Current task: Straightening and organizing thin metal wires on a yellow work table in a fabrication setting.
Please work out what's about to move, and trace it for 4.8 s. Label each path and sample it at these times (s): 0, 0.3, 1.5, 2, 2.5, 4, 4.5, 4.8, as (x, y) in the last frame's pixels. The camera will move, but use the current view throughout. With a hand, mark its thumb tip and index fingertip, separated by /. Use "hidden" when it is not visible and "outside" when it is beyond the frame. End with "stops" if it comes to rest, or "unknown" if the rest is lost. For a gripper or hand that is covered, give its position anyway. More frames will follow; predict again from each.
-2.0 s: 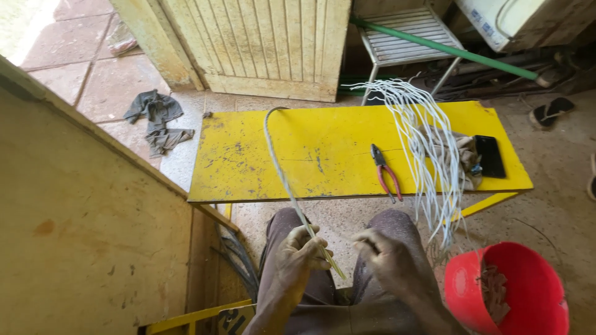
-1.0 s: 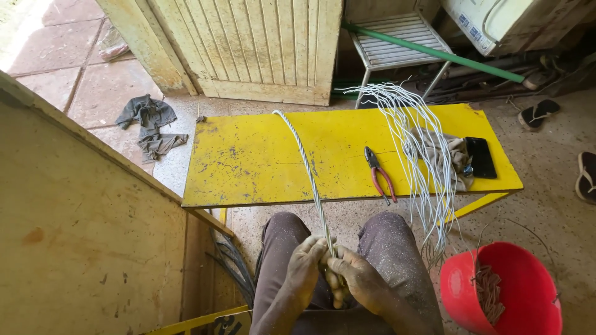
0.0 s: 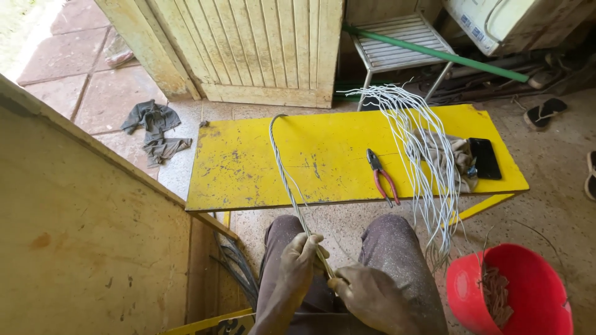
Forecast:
twisted white wire bundle: (291, 197) (293, 197) (303, 194) (298, 196) (305, 197) (291, 198) (309, 193) (317, 191)
single white wire strand: (305, 203) (312, 215) (285, 207) (311, 220) (309, 211) (288, 205) (297, 204) (252, 189)
left hand: (316, 237)/(324, 245) (314, 236)/(322, 243) (303, 237)/(308, 229) (312, 227)/(285, 207) (312, 233)/(319, 236) (320, 229)/(325, 243) (305, 223)/(309, 213) (257, 213)/(269, 204)
right hand: (330, 284)/(336, 292) (334, 259)/(343, 271) (339, 249)/(331, 252) (335, 257)/(327, 260) (331, 250)/(321, 246) (350, 235)/(332, 241) (342, 244)/(330, 238) (363, 243)/(356, 228)

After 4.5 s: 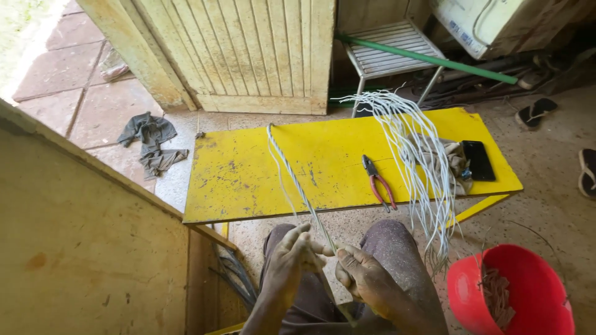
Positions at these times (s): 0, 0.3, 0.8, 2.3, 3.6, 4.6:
twisted white wire bundle: (306, 201) (314, 198) (283, 207) (295, 199) (358, 171) (352, 153)
single white wire strand: (294, 212) (249, 199) (292, 207) (314, 183) (275, 181) (285, 171)
left hand: (303, 232)/(307, 221) (254, 223)/(266, 213) (308, 234)/(307, 221) (294, 224)/(287, 206) (275, 204)/(291, 212) (284, 223)/(298, 220)
right hand: (341, 251)/(328, 246) (362, 250)/(354, 234) (332, 267)/(321, 256) (328, 256)/(316, 260) (406, 231)/(386, 240) (360, 236)/(353, 242)

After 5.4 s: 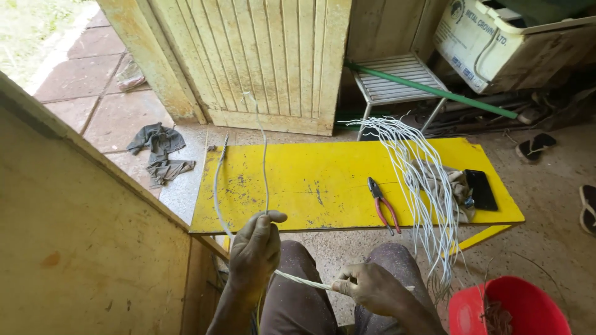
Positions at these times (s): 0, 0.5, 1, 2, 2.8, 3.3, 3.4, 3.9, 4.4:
twisted white wire bundle: (229, 233) (316, 219) (317, 219) (313, 215) (306, 218) (316, 221) (321, 223) (365, 198) (369, 200)
single white wire strand: (266, 194) (342, 202) (352, 204) (436, 190) hidden hidden hidden hidden hidden
left hand: (264, 221)/(286, 221) (347, 266)/(350, 281) (332, 246)/(332, 240) (323, 236)/(336, 235) (309, 225)/(319, 220) (326, 249)/(333, 242) (333, 254)/(338, 246) (363, 298)/(375, 307) (373, 302)/(380, 321)
right hand: (331, 284)/(350, 295) (358, 265)/(341, 267) (355, 257)/(345, 268) (454, 217)/(449, 215) (369, 286)/(359, 301) (347, 277)/(341, 281) (347, 263)/(344, 259) (373, 219)/(359, 219) (378, 226)/(365, 222)

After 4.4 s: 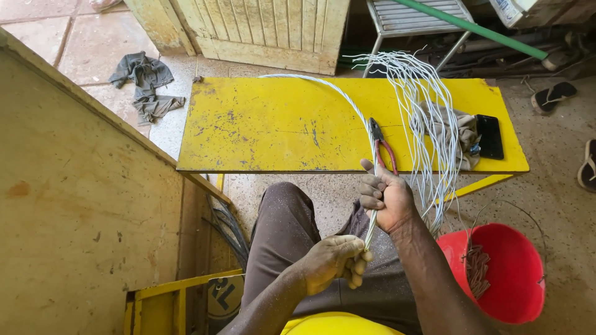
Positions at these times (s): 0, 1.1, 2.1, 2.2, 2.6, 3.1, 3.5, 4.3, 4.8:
twisted white wire bundle: (370, 138) (360, 146) (334, 153) (332, 151) (333, 152) (318, 152) (304, 153) (304, 152) (337, 144)
left hand: (363, 242)/(369, 260) (350, 244)/(336, 259) (334, 236)/(334, 244) (332, 233)/(341, 233) (343, 237)/(339, 248) (327, 227)/(326, 228) (320, 217)/(318, 222) (321, 216)/(323, 219) (321, 218)/(315, 218)
right hand: (376, 167)/(363, 163) (361, 162)/(349, 159) (326, 174)/(324, 175) (326, 171)/(323, 173) (326, 181)/(322, 178) (325, 207)/(322, 214) (328, 211)/(323, 233) (320, 217)/(319, 230) (330, 202)/(327, 214)

